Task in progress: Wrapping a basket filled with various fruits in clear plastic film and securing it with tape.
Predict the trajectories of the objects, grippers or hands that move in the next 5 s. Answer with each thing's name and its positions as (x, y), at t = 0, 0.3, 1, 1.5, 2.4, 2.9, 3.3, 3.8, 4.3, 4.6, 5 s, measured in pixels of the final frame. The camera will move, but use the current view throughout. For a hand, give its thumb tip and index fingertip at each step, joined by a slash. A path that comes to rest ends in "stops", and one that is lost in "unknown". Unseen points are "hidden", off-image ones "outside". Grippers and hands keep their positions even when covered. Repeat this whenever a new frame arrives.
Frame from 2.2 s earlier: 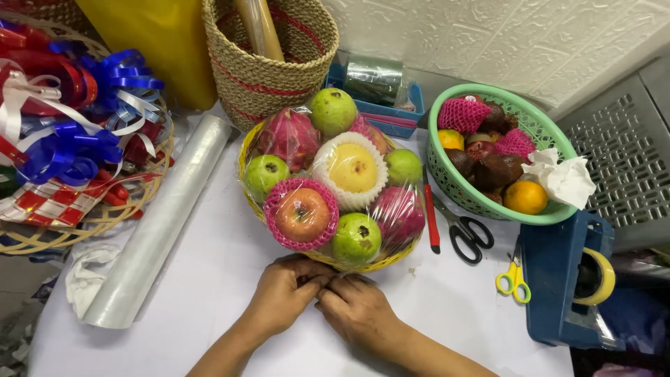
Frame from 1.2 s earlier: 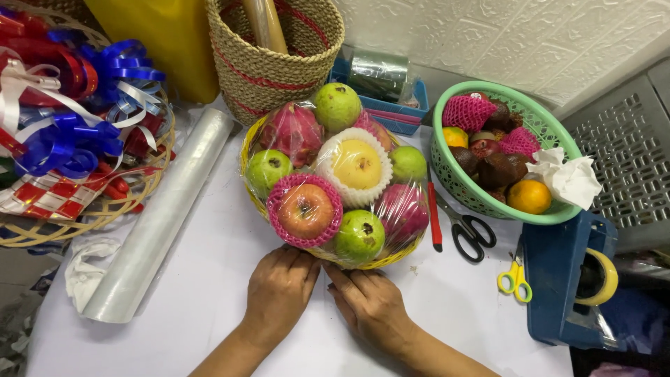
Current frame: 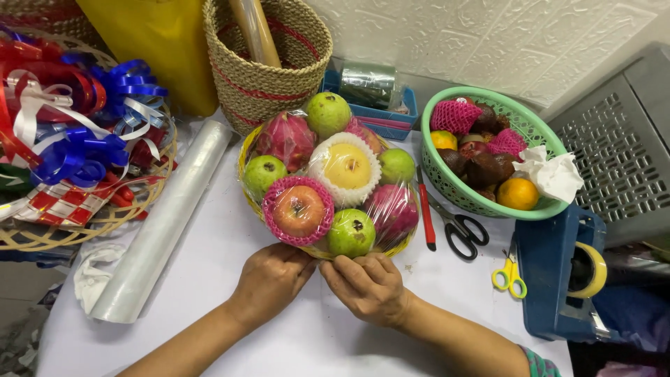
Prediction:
strip of clear tape: hidden hidden hidden hidden hidden hidden hidden hidden (599, 325) (593, 319) (589, 310)
right hand: (329, 270)/(323, 265) (329, 273)/(321, 267) (365, 240)/(367, 232) (385, 217)/(385, 204) (448, 203)/(428, 165) (445, 188)/(410, 162) (460, 191)/(425, 160) (403, 252)/(405, 219) (626, 317)/(625, 320) (614, 322)/(603, 327) (599, 318)/(595, 320)

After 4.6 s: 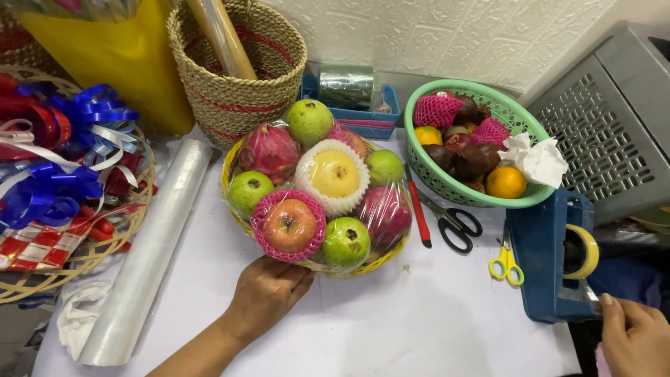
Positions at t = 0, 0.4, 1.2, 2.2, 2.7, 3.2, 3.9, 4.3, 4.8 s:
strip of clear tape: (590, 295) (587, 288) (599, 297) (596, 300) (566, 323) (472, 296) (324, 291) (316, 295) (313, 280)
right hand: (611, 297)/(601, 302) (596, 295)/(593, 297) (611, 311)/(610, 312) (607, 313)/(606, 321) (593, 321)/(594, 322) (468, 309)/(463, 294) (340, 314)/(335, 312) (334, 314)/(319, 308) (327, 297)/(316, 287)

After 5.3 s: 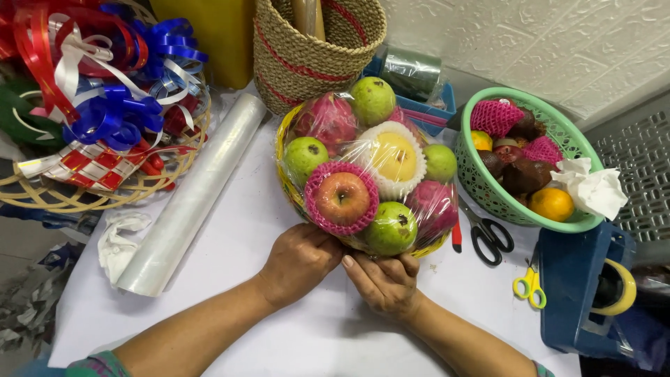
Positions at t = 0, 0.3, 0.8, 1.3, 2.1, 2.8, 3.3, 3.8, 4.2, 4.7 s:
left hand: (341, 242)/(329, 255) (345, 245)/(332, 252) (339, 250)/(330, 253) (344, 246)/(326, 262) (335, 253)/(328, 261) (338, 240)/(329, 254) (340, 236)/(331, 250) (340, 241)/(331, 251) (344, 267)/(328, 271) (351, 271)/(335, 277)
right hand: (355, 265)/(348, 260) (347, 262)/(342, 256) (346, 263)/(337, 252) (349, 258)/(341, 249) (354, 260)/(352, 260) (358, 264)/(355, 265) (352, 280)/(347, 277) (373, 287)/(368, 276) (369, 283)/(371, 266) (366, 283)/(366, 278)

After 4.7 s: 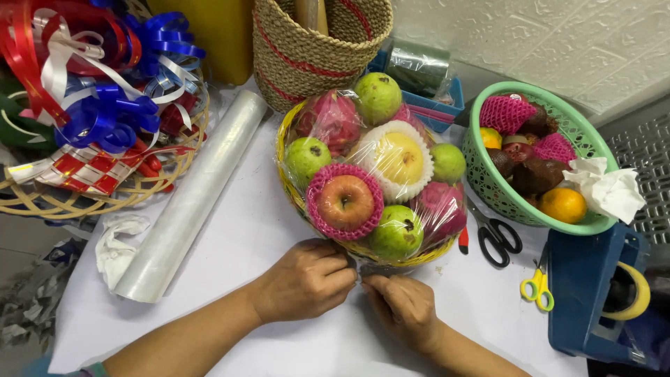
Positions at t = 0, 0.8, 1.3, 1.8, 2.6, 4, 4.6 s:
left hand: (354, 275)/(337, 281) (359, 273)/(360, 266) (350, 260)/(345, 263) (344, 254)/(336, 259) stops
right hand: (370, 286)/(369, 281) (378, 288)/(377, 279) (374, 287)/(370, 278) (367, 278)/(360, 258) (366, 276)/(360, 259) (365, 274)/(358, 252) (370, 277)/(364, 256)

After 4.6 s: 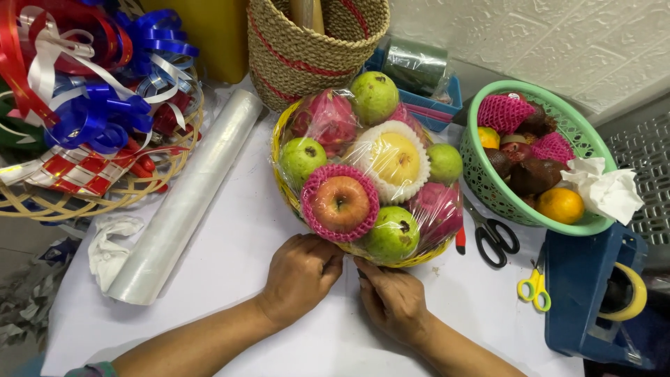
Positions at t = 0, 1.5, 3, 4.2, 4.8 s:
left hand: (337, 258)/(332, 262) (347, 273)/(346, 273) (351, 273)/(348, 275) (356, 284)/(360, 278) (357, 273)/(367, 270)
right hand: (366, 280)/(360, 259) (369, 286)/(369, 277) (380, 283)/(379, 278) (370, 285)/(371, 281) (365, 305)/(363, 299)

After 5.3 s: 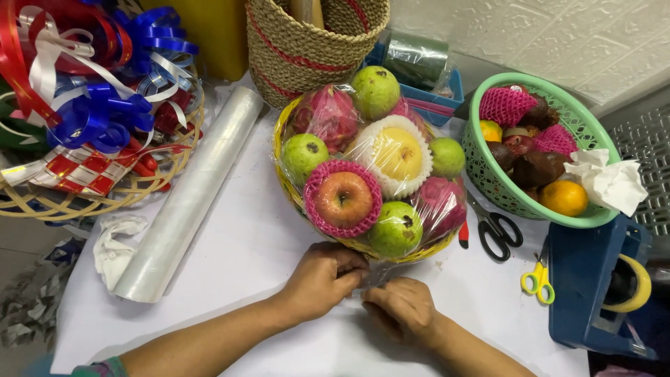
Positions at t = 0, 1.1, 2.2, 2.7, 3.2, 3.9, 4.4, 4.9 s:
left hand: (363, 272)/(366, 279) (348, 264)/(351, 264) (341, 265)/(350, 264) (346, 268)/(354, 266) (351, 262)/(354, 260) (339, 250)/(336, 254) (340, 247)/(337, 250) (344, 246)/(337, 247)
right hand: (369, 302)/(366, 293) (364, 276)/(365, 270) (360, 274)/(359, 268) (362, 271)/(361, 264) (363, 272)/(361, 263) (366, 278)/(354, 261) (348, 263)/(379, 242) (349, 246)/(368, 232)

